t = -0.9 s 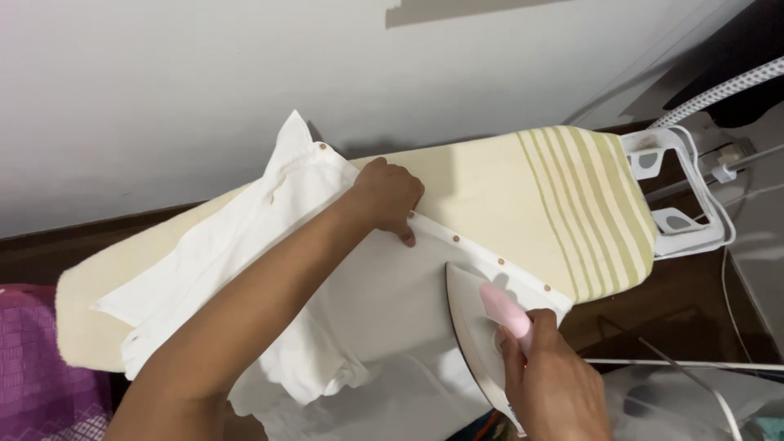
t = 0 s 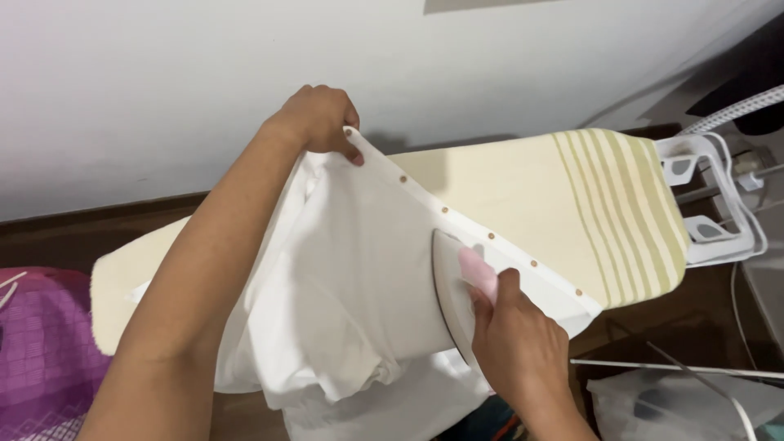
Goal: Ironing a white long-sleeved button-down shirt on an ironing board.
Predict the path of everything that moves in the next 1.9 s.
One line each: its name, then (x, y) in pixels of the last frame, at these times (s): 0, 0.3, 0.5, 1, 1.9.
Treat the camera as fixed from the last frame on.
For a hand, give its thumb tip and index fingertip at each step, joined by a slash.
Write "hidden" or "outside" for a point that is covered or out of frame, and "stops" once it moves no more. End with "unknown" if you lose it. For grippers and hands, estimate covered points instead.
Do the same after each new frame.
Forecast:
white button-down shirt: (355, 288) (355, 280) (355, 278) (355, 282) (374, 367)
pink and white iron: (472, 292) (431, 238) (429, 229) (433, 264) (696, 250)
left hand: (354, 167)/(348, 138) (353, 153)/(342, 123) (353, 142)/(341, 121) (352, 135)/(333, 119) (343, 217)/(338, 195)
right hand: (474, 285)/(498, 285) (433, 231)/(458, 234) (434, 225)/(459, 224) (442, 262)/(464, 251) (430, 275)/(458, 162)

